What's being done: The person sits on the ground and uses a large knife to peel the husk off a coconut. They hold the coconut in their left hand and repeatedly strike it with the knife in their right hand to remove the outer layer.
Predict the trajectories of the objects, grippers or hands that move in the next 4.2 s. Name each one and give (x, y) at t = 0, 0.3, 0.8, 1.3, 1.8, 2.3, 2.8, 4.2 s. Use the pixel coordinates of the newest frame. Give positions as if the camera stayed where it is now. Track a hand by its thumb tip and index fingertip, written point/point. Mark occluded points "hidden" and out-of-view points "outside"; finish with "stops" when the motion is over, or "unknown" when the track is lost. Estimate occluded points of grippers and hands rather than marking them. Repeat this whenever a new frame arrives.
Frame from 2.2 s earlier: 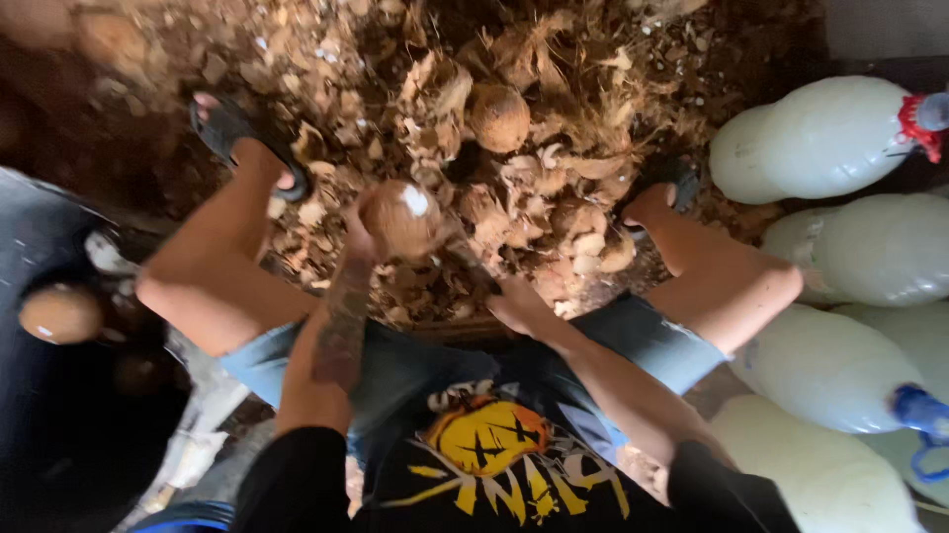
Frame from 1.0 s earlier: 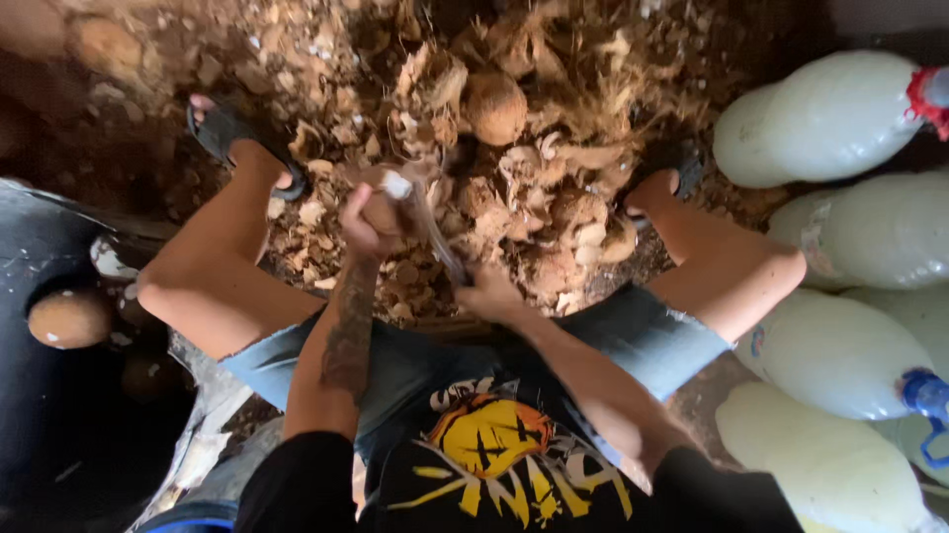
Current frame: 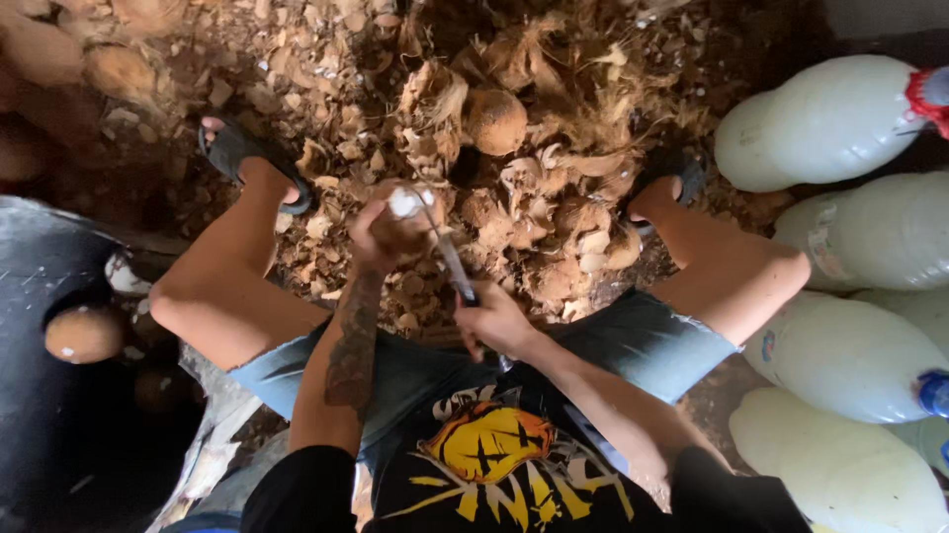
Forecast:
large curved knife with dark handle: (449, 259) (488, 312) (505, 261) (460, 250) (466, 227) (476, 257) (473, 275) (469, 246)
left hand: (388, 181)/(393, 176) (379, 190)/(398, 191) (375, 195)/(398, 196) (358, 179)/(388, 186) (351, 184)/(383, 177) (403, 204)/(414, 204) (376, 188)/(396, 188) (424, 236)/(380, 183)
right hand: (457, 329)/(467, 340) (473, 322)/(474, 324) (485, 319)/(485, 324) (479, 331)/(483, 336) (485, 307)/(500, 319) (482, 314)/(490, 324) (477, 314)/(485, 315) (501, 318)/(507, 318)

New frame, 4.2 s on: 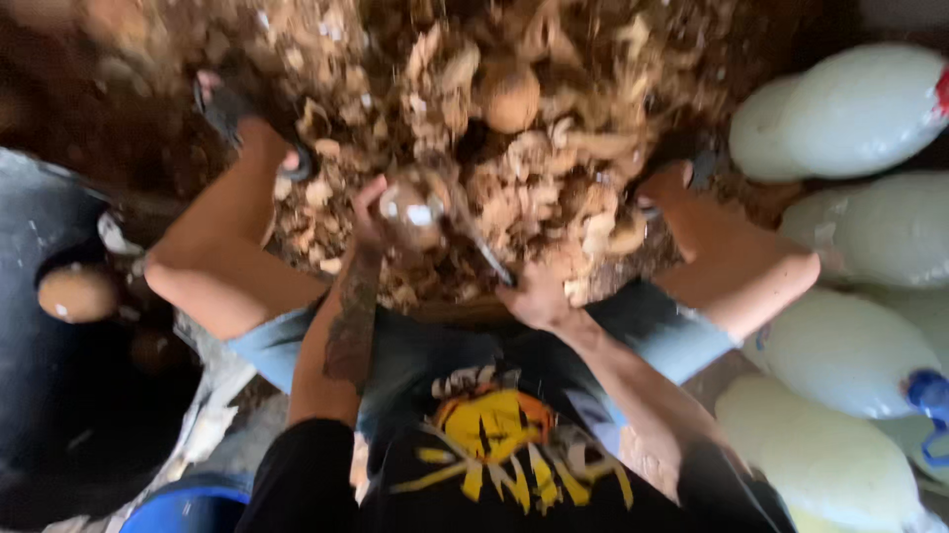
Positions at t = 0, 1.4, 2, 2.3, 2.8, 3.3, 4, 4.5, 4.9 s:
brown coconut with white chipped patches: (412, 207) (412, 190) (415, 189) (412, 198) (411, 189) (418, 188) (409, 198) stops
large curved knife with dark handle: (474, 232) (496, 207) (525, 230) (478, 244) (463, 224) (537, 233) (550, 344) (536, 249) (457, 234)
left hand: (429, 220)/(387, 163) (387, 169)/(404, 164) (392, 156)/(409, 159) (378, 167)/(407, 165) (389, 162)/(418, 173) (386, 160)/(414, 163) (382, 161)/(412, 168) (373, 170)/(399, 168) (391, 184)/(390, 164)
right hand: (503, 307)/(509, 307) (483, 293)/(494, 301) (494, 292)/(504, 302) (480, 295)/(489, 295) (473, 291)/(484, 290) (489, 337)/(493, 336) (492, 294)/(488, 292) (499, 314)/(496, 313) (469, 307)/(470, 285)

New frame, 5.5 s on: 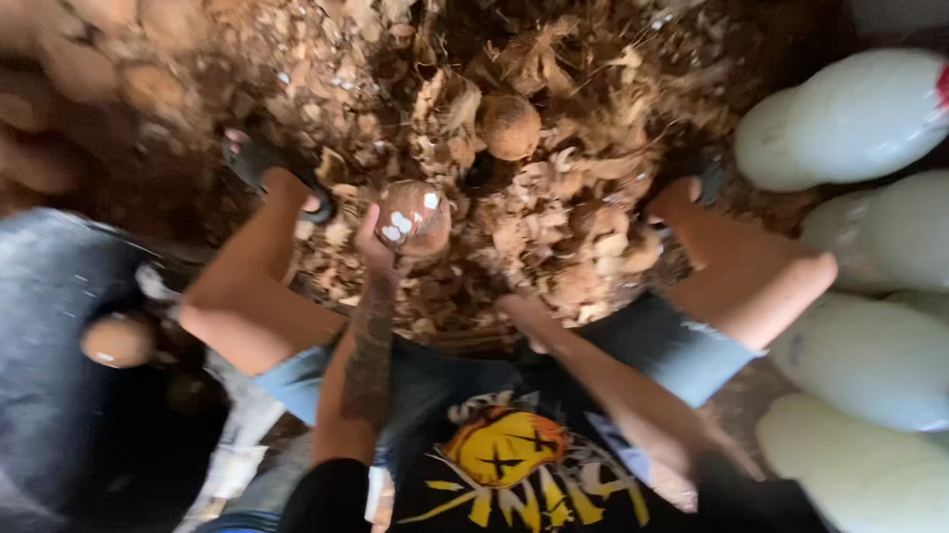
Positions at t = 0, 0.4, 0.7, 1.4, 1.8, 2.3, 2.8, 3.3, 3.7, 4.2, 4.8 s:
brown coconut with white chipped patches: (412, 218) (425, 218) (411, 224) (416, 231) (420, 242) (426, 250) (415, 232) (426, 230) (427, 236) (420, 235) (414, 225)
large curved knife with dark handle: (497, 278) (577, 346) (490, 238) (470, 243) (494, 262) (492, 278) (467, 263) (478, 260) (550, 266) (492, 251) (473, 267)
left hand: (381, 203)/(399, 195) (400, 195)/(418, 196) (383, 194)/(404, 189) (381, 196)/(415, 197) (396, 213)/(410, 213) (410, 218)/(423, 222) (401, 209)/(413, 203) (405, 211)/(427, 212) (406, 210)/(425, 220) (398, 206)/(414, 207) (391, 204)/(408, 192)
right hand: (487, 313)/(491, 317) (489, 314)/(488, 276) (504, 309)/(517, 335) (495, 327)/(496, 319) (510, 316)/(518, 324) (512, 322)/(517, 318) (477, 328)/(482, 313) (516, 308)/(512, 318) (508, 329)/(510, 333) (507, 326)/(508, 324) (491, 340)/(497, 348)

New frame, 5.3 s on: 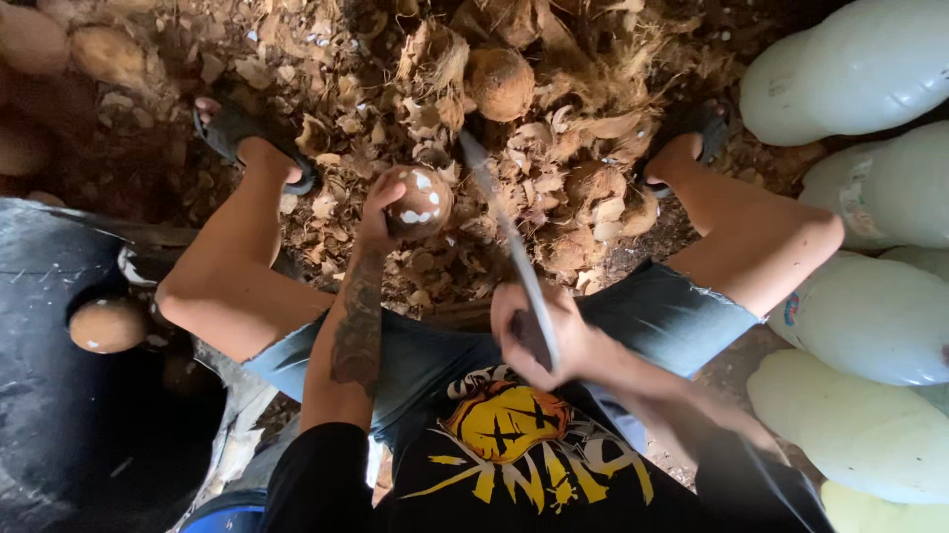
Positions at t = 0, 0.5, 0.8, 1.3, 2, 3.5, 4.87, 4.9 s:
large curved knife with dark handle: (517, 255) (513, 209) (469, 239) (490, 243) (464, 279) (554, 301) (502, 255) (489, 236)
left hand: (410, 188)/(410, 171) (397, 182)/(414, 177) (388, 177)/(414, 183) (379, 167)/(408, 174) (410, 178)/(432, 186) (388, 175)/(402, 178) (376, 185)/(393, 169) (375, 181)/(392, 170)
right hand: (515, 340)/(505, 353) (502, 316)/(503, 322) (502, 300)/(503, 293) (486, 304)/(499, 298) (521, 298)/(506, 277) (496, 307)/(505, 308) (503, 295)/(501, 301) (502, 292)/(500, 295)

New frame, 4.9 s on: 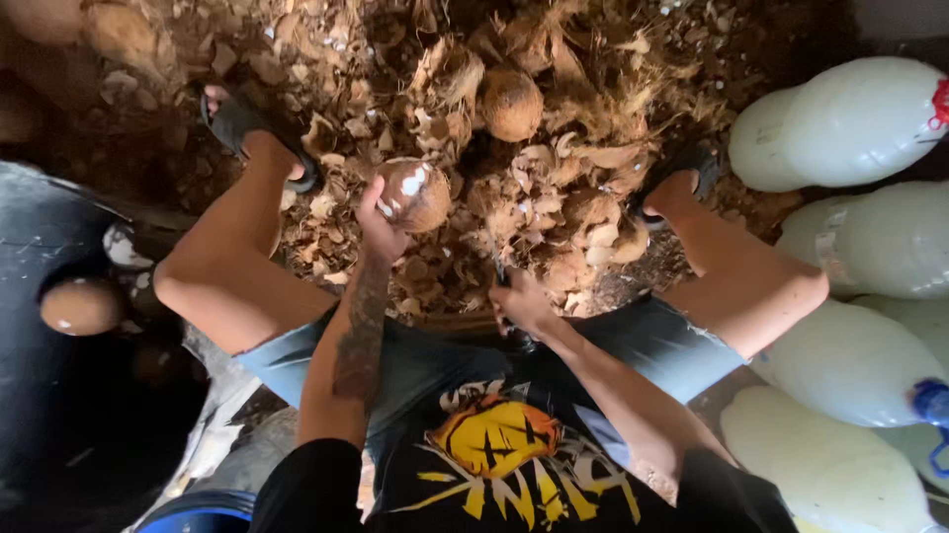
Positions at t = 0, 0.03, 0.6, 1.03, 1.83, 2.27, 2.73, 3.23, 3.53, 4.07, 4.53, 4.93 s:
brown coconut with white chipped patches: (412, 195) (407, 197) (422, 202) (416, 200) (416, 207) (416, 207) (415, 212) (412, 210) (415, 205) (424, 216) (415, 208) (420, 206)
large curved knife with dark handle: (498, 264) (488, 243) (472, 236) (474, 255) (497, 214) (484, 245) (485, 277) (454, 244) (495, 230) (497, 200) (510, 259) (480, 243)
left hand: (383, 180)/(400, 167) (381, 175)/(398, 168) (387, 177)/(389, 173) (399, 181)/(411, 172) (384, 174)/(408, 174) (376, 176)/(399, 178) (379, 176)/(409, 179) (388, 180)/(409, 181) (381, 174)/(401, 176) (405, 185)/(422, 193) (386, 164)/(412, 170) (400, 181)/(414, 189)
right hand: (495, 303)/(493, 309) (495, 300)/(494, 303) (475, 312)/(483, 329) (467, 317)/(467, 298) (490, 302)/(497, 309) (492, 316)/(491, 316) (478, 317)/(481, 326) (473, 309)/(472, 299) (490, 304)/(494, 304) (494, 289)/(502, 304) (498, 296)/(497, 313) (481, 306)/(485, 303)

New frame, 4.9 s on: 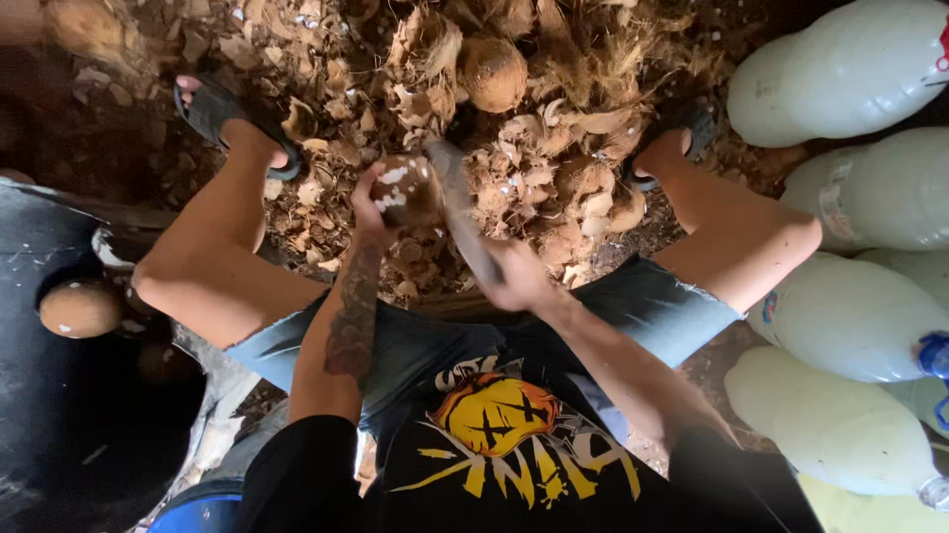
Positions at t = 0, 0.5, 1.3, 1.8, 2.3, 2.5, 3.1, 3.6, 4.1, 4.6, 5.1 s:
large curved knife with dark handle: (464, 225) (553, 321) (497, 228) (468, 223) (449, 228) (470, 221) (474, 210) (486, 242) (460, 219) (526, 358) (487, 225)
left hand: (382, 168)/(399, 174) (372, 166)/(391, 171) (370, 169)/(395, 169) (387, 161)/(413, 165) (372, 163)/(396, 166) (350, 168)/(377, 155) (359, 159)/(379, 154) (373, 167)/(392, 162) (374, 172)/(391, 175) (370, 165)/(394, 176) (361, 167)/(386, 168)
right hand: (471, 288)/(475, 286) (493, 302)/(499, 310) (488, 278)/(492, 285) (498, 281)/(504, 290) (462, 297)/(474, 295) (483, 287)/(494, 297) (490, 297)/(497, 309) (477, 294)/(486, 304) (467, 295)/(472, 286) (464, 326)/(464, 325) (483, 298)/(490, 301)

